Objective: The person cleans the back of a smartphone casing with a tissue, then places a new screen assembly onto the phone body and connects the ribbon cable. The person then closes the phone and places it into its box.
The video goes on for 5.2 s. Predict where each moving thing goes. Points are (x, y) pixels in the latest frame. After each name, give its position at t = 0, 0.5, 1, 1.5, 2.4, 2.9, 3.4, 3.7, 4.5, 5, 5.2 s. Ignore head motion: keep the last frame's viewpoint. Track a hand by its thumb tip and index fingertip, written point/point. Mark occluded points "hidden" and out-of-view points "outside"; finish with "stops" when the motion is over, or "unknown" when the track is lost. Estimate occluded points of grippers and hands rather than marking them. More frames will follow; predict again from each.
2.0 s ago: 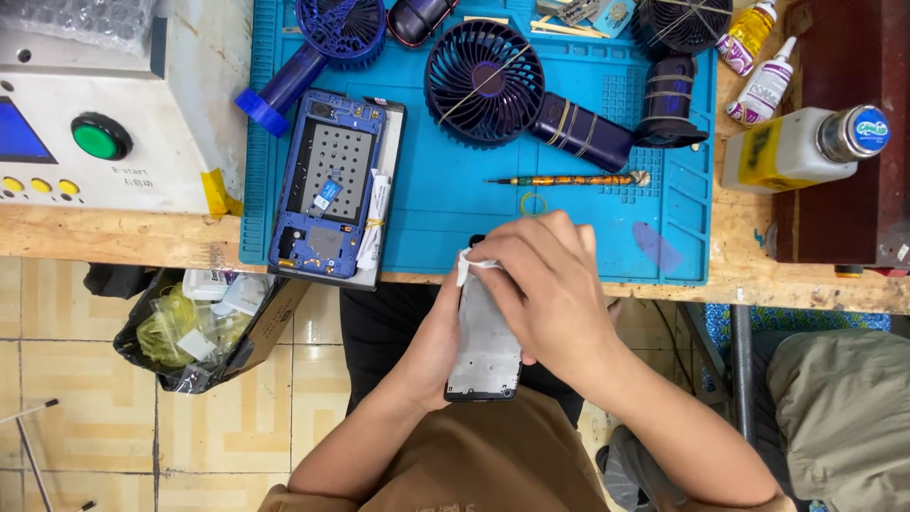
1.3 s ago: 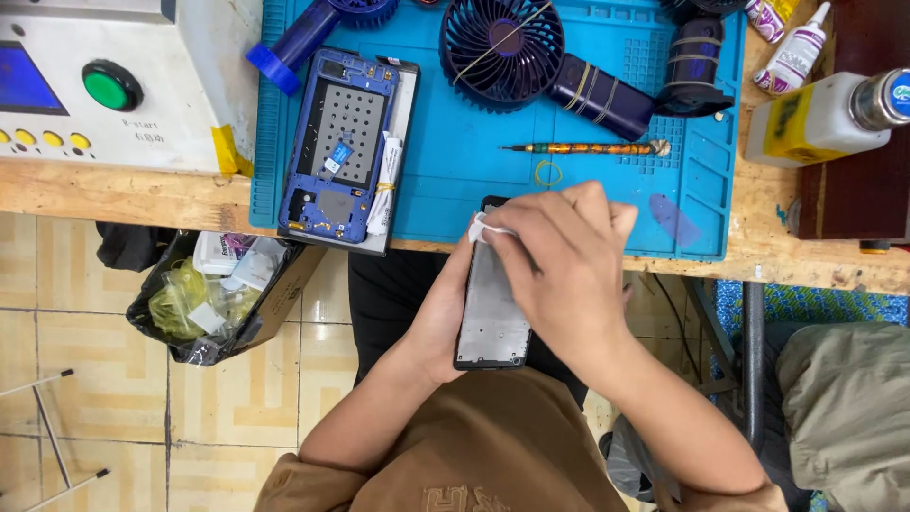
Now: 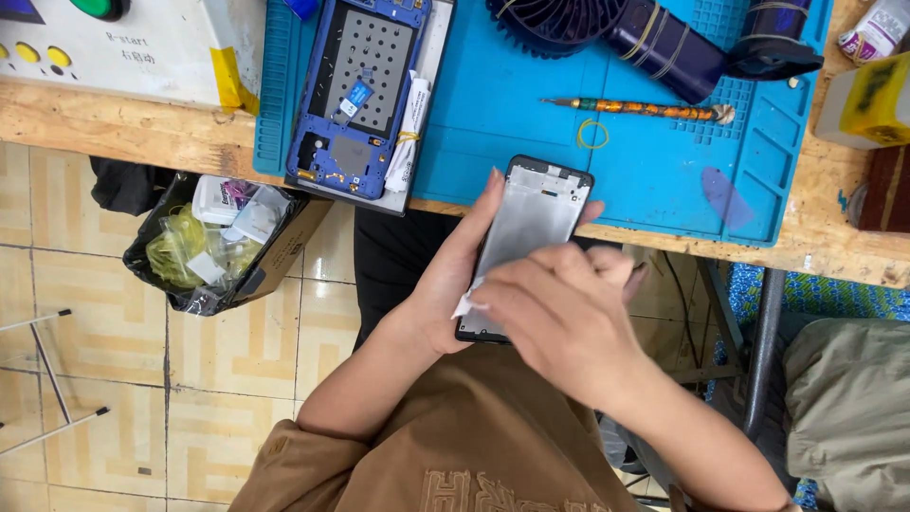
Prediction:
open smartphone body with battery: (523, 242) (520, 248) (523, 240) (525, 251) (518, 259) (514, 265) (526, 239) (528, 249) (527, 248) (525, 262) (517, 264)
small white tissue: (468, 303) (487, 259) (491, 253) (632, 357) (511, 166) (490, 229) (479, 265) (469, 334) (508, 348) (558, 243) (560, 181)
left hand: (498, 171)/(585, 211) (499, 170)/(569, 210) (500, 170)/(583, 213) (489, 170)/(601, 203) (501, 184)/(557, 212) (495, 188)/(567, 221) (494, 171)/(584, 207) (485, 167)/(600, 207) (485, 163)/(602, 208) (490, 177)/(591, 219) (484, 178)/(580, 243)
right hand: (489, 281)/(487, 278) (493, 247)/(496, 249) (499, 252)/(488, 257) (630, 362)/(648, 362) (512, 170)/(520, 173) (508, 210)/(508, 216) (486, 262)/(489, 265) (490, 332)/(478, 331) (523, 355)/(523, 348) (569, 239)/(576, 241) (572, 168)/(582, 176)

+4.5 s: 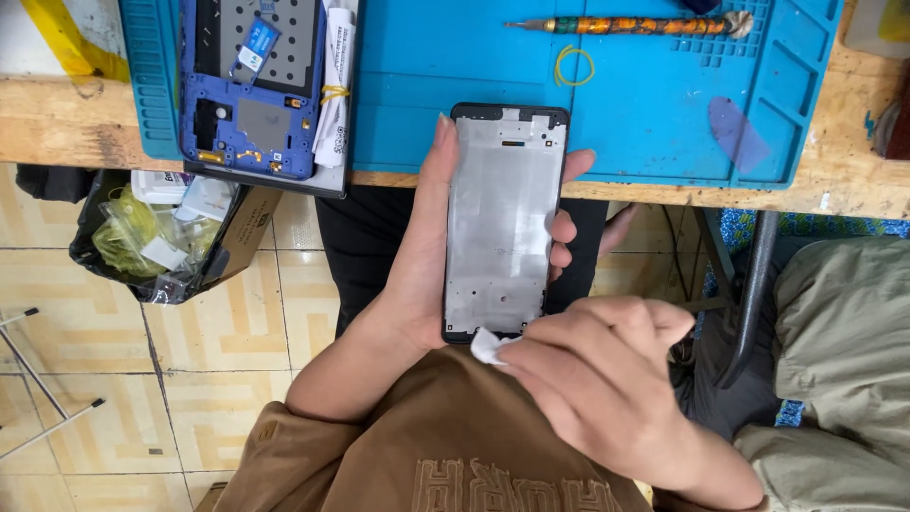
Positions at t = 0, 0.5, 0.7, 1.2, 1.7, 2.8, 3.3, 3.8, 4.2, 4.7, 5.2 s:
open smartphone body with battery: (503, 225) (503, 239) (494, 242) (492, 230) (493, 244) (471, 208) (433, 241) (416, 333) (557, 247) (610, 128) (539, 203)
small white tissue: (491, 347) (540, 219) (537, 142) (443, 320) (479, 174) (565, 330) (837, 171) hidden hidden hidden hidden
left hand: (440, 122)/(591, 164) (450, 139)/(578, 177) (443, 140)/(566, 207) (448, 137)/(587, 184) (463, 134)/(553, 204) (347, 92)/(599, 115) (305, 123)/(534, 92) (323, 462)/(465, 72) (573, 375)/(767, 355) (476, 254)/(427, 134) (502, 271)/(499, 211)
right hand: (508, 355)/(508, 344) (554, 213)/(562, 215) (552, 123)/(565, 132) (479, 283)/(464, 298) (484, 174)/(480, 171) (565, 358)/(568, 346) (839, 181)/(876, 142) unknown

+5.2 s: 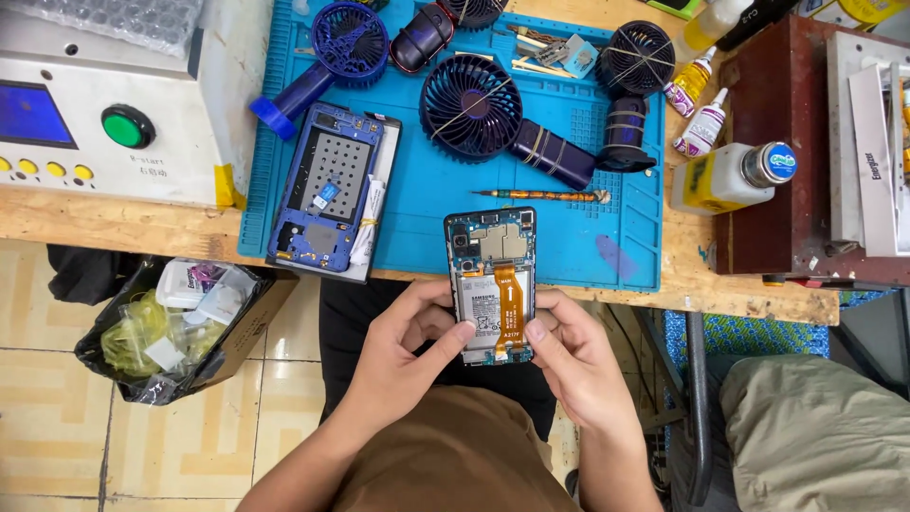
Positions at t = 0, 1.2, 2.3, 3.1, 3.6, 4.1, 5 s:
open smartphone body with battery: (492, 286) (463, 279) (476, 284) (466, 253) (460, 248) stops
orange patterned screwdriver: (546, 195) (649, 241) (684, 262) stops
replacement screen assembly: outside outside outside outside outside (58, 24) (353, 262)
clear bubble wrap sleeve: (102, 21) (102, 21) (102, 21) (102, 21) outside (106, 30) (334, 261)
left hand: (469, 328)/(467, 290) (445, 311)/(443, 270) (455, 318)/(447, 253) (92, 65)/outside (80, 61)/outside (209, 137)/outside (410, 267)/(272, 102)
right hand: (528, 325)/(509, 306) (647, 255)/(650, 235) (535, 298)/(530, 251) (514, 236)/(498, 209) (534, 253)/(529, 214) (505, 334)/(487, 316) (439, 360)/(403, 302)

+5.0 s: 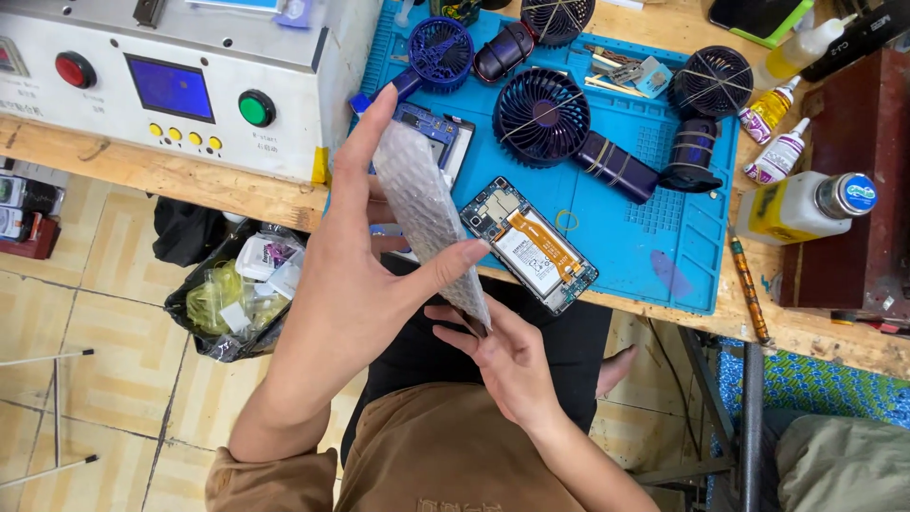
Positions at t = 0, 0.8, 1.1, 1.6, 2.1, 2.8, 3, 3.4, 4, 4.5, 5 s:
replacement screen assembly: (434, 228) (456, 320) (497, 320) (542, 332) (535, 245) (650, 335) (656, 339) (714, 335) (720, 338) (719, 313) (646, 319)
right hand: (487, 341)/(458, 287) (504, 356)/(481, 340) (561, 348)/(554, 373) (591, 330)/(596, 367) (617, 325)/(570, 264) (668, 386)/(614, 330) (677, 391)/(616, 330) (732, 398)/(654, 320) (654, 392)/(688, 318) (718, 364)/(712, 296) (670, 341)/(658, 309)

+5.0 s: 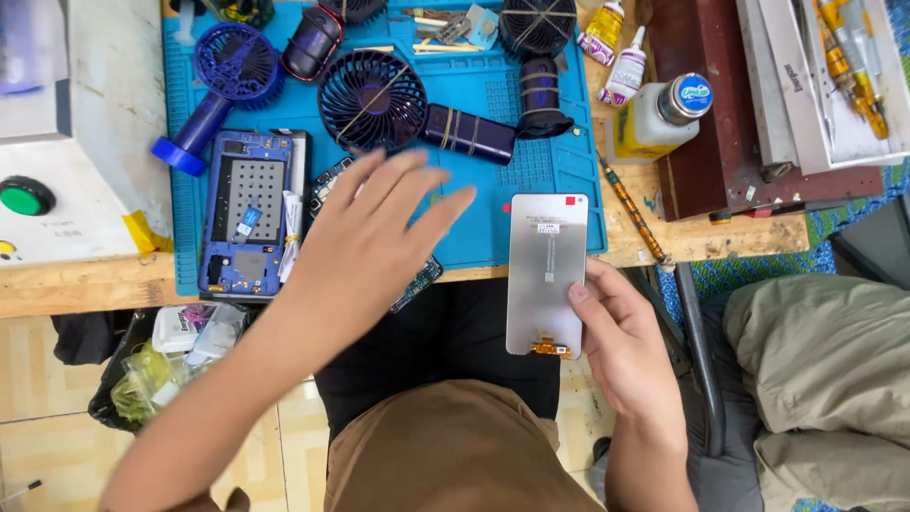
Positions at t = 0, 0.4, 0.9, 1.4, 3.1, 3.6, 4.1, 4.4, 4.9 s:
replacement screen assembly: (547, 274) (551, 293) (526, 246) (485, 183) (482, 160) stops
large dark purple handheld fan: (401, 111) (437, 114) (429, 80) hidden (390, 63) stops
left hand: (402, 216)/(462, 191) (440, 146)/(456, 98) (449, 30)/(433, 31) unknown
right hand: (577, 289)/(560, 259) (579, 304)/(561, 276) (550, 256)/(535, 226) (506, 186)/(502, 164) (515, 208)/(507, 173) (509, 244)/(500, 224) (519, 261)/(506, 246) (527, 260)/(511, 250) (513, 237)/(508, 234)

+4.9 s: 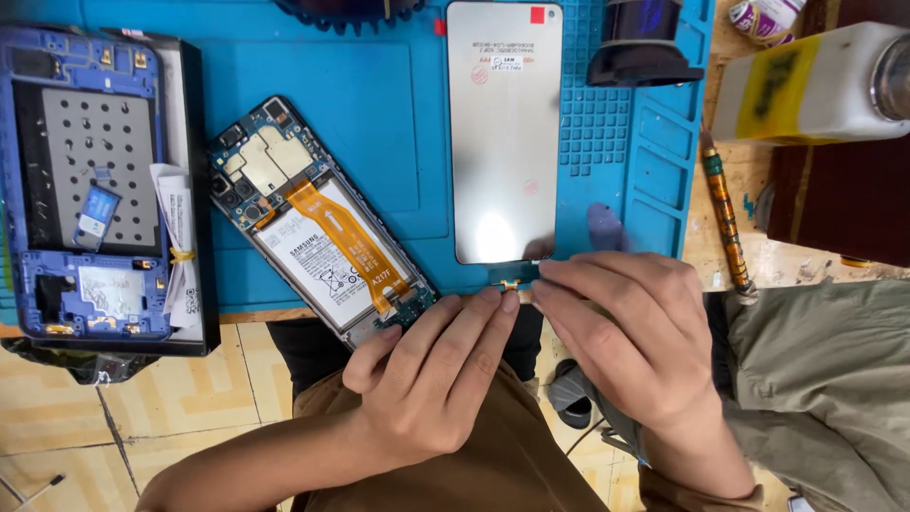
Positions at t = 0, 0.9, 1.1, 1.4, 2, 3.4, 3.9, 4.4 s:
left hand: (489, 344)/(510, 298) (472, 362)/(503, 302) stops
right hand: (547, 299)/(537, 287) (515, 293)/(505, 273) (512, 287)/(506, 274) (499, 288)/(509, 278) (584, 274)/(582, 286) (605, 302)/(605, 303) (726, 315)/(706, 303) (625, 325)/(617, 308)

